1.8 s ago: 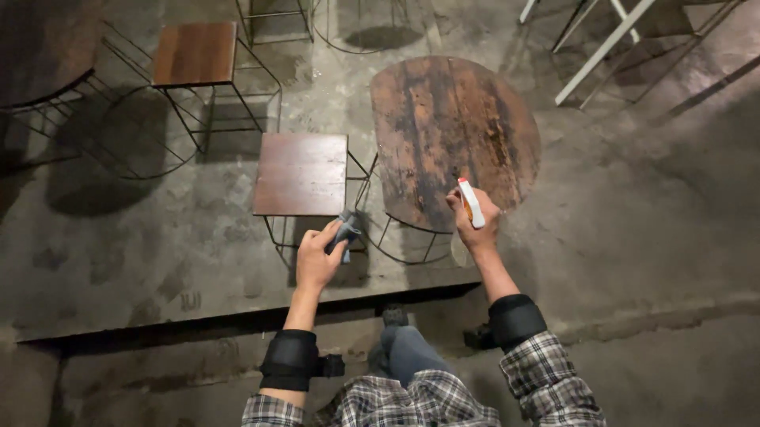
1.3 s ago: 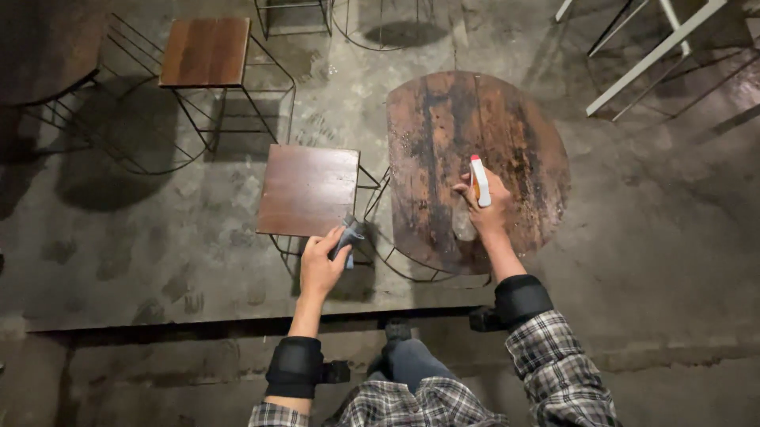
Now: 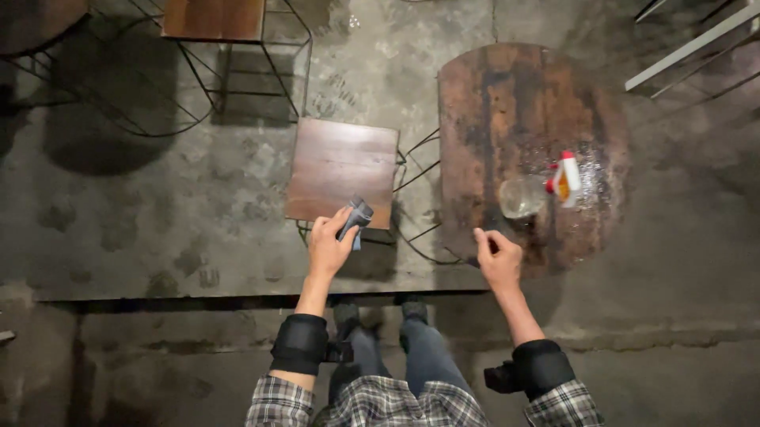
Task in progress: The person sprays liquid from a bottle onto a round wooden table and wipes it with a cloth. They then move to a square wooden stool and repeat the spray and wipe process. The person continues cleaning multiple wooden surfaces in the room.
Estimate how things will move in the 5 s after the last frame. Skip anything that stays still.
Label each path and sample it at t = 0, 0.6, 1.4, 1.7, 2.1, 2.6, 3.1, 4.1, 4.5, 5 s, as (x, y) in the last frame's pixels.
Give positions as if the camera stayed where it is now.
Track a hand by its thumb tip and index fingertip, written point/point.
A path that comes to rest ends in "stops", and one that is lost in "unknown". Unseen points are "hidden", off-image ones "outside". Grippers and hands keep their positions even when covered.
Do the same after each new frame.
gray-blue cleaning cloth: (356, 218) (312, 195) (318, 157) (317, 117) (313, 149) (331, 171) (342, 118) (308, 124) (316, 133) (339, 180)
left hand: (357, 231)/(349, 209) (313, 207)/(306, 189) (318, 174)/(313, 148) (322, 133)/(317, 110) (316, 167)/(311, 143) (331, 184)/(332, 162) (342, 134)/(343, 115) (307, 136)/(307, 118) (319, 151)/(317, 131) (340, 191)/(343, 172)
right hand: (479, 230)/(483, 236) (365, 195)/(374, 180) (355, 182)/(375, 158) (356, 181)/(374, 159) (361, 179)/(374, 160) (364, 178)/(374, 160) (362, 177)/(372, 159) (357, 182)/(370, 163) (362, 177)/(371, 159) (378, 178)/(390, 165)

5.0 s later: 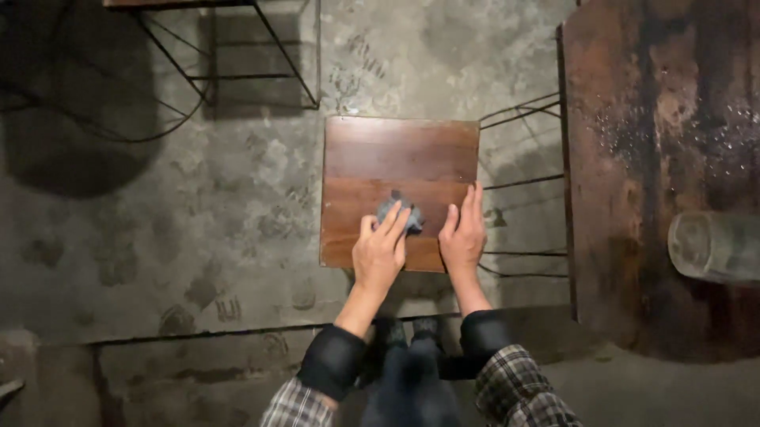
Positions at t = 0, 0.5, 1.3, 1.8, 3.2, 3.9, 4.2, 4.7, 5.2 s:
gray-blue cleaning cloth: (400, 216) (426, 114) (464, 204) (406, 258) (355, 243) (462, 188) (477, 240) (393, 246) (339, 194)
left hand: (403, 231)/(407, 205) (431, 131)/(432, 102) (461, 221)/(472, 197) (400, 280)/(412, 256) (362, 261)/(358, 238) (461, 205)/(468, 184) (466, 259)/(485, 237) (391, 268)/(397, 241) (342, 212)/(338, 187)
right hand: (454, 204)/(472, 183) (457, 205)/(470, 182) (501, 211)/(489, 195) (471, 218)/(467, 205) (472, 251)/(469, 239) (460, 265)/(459, 253) (474, 266)/(462, 268) (451, 233)/(463, 217) (392, 225)/(418, 190)

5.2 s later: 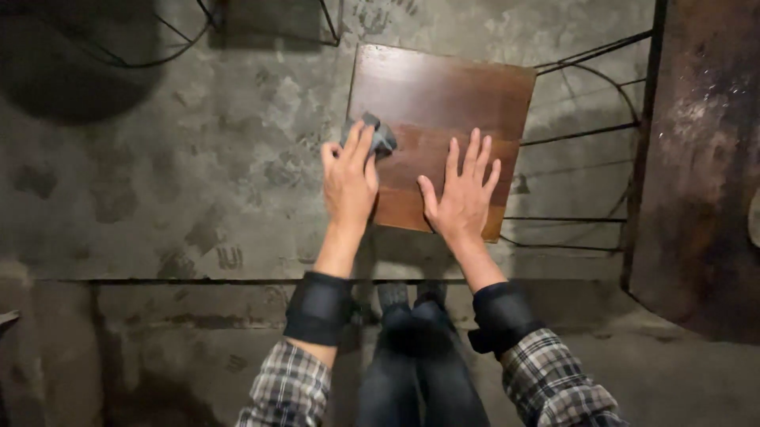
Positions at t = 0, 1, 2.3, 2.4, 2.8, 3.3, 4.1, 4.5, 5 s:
gray-blue cleaning cloth: (370, 136) (388, 190) (415, 200) (416, 185) (437, 73) (439, 205) (505, 201) (437, 173) (417, 122)
left hand: (372, 158)/(371, 127) (390, 213)/(395, 182) (415, 222)/(423, 194) (418, 205)/(425, 178) (439, 99)/(446, 65) (435, 230)/(446, 201) (502, 222)/(510, 198) (431, 199)/(444, 168) (428, 146)/(424, 119)
right hand: (424, 179)/(460, 142) (442, 175)/(461, 143) (459, 178)/(469, 148) (459, 178)/(469, 148) (460, 176)/(466, 147) (492, 173)/(489, 151) (502, 232)/(503, 220) (485, 222)/(505, 201) (473, 226)/(491, 199)

